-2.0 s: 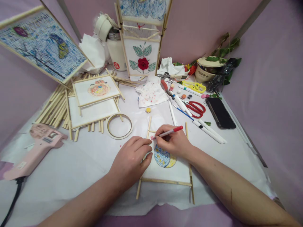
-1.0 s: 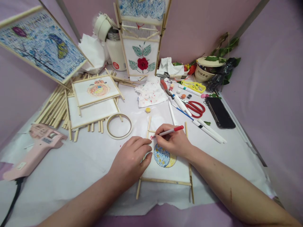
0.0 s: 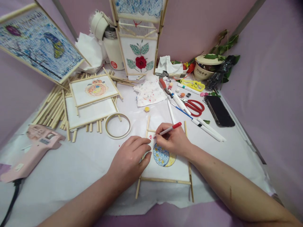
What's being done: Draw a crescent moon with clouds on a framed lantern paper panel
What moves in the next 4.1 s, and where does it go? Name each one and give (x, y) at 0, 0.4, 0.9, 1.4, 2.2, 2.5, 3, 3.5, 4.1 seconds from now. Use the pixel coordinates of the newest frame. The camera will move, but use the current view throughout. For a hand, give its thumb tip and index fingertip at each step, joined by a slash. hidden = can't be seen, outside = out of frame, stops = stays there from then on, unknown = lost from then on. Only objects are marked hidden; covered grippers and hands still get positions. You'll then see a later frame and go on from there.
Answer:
red marker pen: (167, 131) (168, 130) (167, 130) (167, 131) (172, 128) (170, 129) (177, 121) (201, 134) (187, 135)
stick-framed paper panel with round moon drawing: (164, 154) (164, 154) (164, 154) (164, 154) (164, 154) (164, 154) (164, 155) (163, 158) (161, 169)
left hand: (149, 151)/(152, 152) (149, 151)/(152, 152) (149, 151)/(152, 152) (148, 151)/(152, 152) (148, 151)/(152, 152) (149, 152)/(152, 154) (150, 154)/(153, 155) (152, 156)/(149, 157) (155, 164)/(153, 163)
right hand: (158, 137)/(157, 138) (158, 135)/(157, 137) (156, 137)/(155, 137) (157, 137)/(157, 138) (160, 132)/(159, 133) (159, 134)/(159, 136) (167, 125)/(164, 125) (185, 136)/(183, 136) (174, 139)/(173, 137)

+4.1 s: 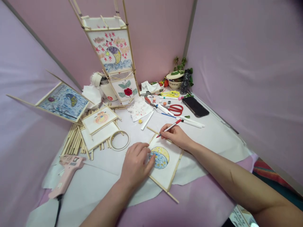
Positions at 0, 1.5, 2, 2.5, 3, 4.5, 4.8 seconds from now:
red marker pen: (169, 129) (179, 120) (184, 120) (180, 124) (173, 120) (194, 142) (165, 126)
stick-framed paper panel with round moon drawing: (159, 158) (160, 160) (158, 146) (165, 148) (164, 148) (163, 148) (167, 150)
left hand: (153, 154)/(152, 155) (159, 138)/(160, 139) (142, 152)/(135, 143) (150, 157)/(149, 151) (151, 157)/(154, 149) (159, 165)/(156, 159) (198, 206)/(196, 175)
right hand: (161, 134)/(161, 133) (174, 120)/(171, 121) (177, 119)/(176, 118) (175, 122)/(172, 122) (164, 120)/(162, 120) (195, 145)/(189, 144) (160, 122)/(158, 126)

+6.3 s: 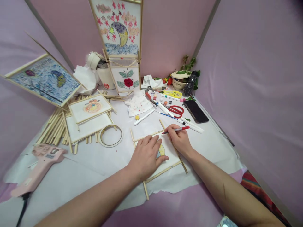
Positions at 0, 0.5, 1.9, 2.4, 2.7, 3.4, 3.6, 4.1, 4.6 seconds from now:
red marker pen: (176, 130) (177, 132) (162, 164) (161, 166) (162, 166) (161, 166) (161, 166) stops
stick-framed paper panel with round moon drawing: (155, 152) (154, 154) (152, 146) stops
left hand: (167, 157)/(162, 141) (168, 157)/(163, 141) (143, 160)/(145, 149) stops
right hand: (169, 128)/(166, 133) (168, 132)/(170, 132) (150, 165)/(154, 167) (150, 164)/(154, 170) (150, 164)/(153, 170) (149, 164)/(152, 169) (150, 166)/(153, 171) (149, 166)/(153, 171) (151, 165)/(157, 170)

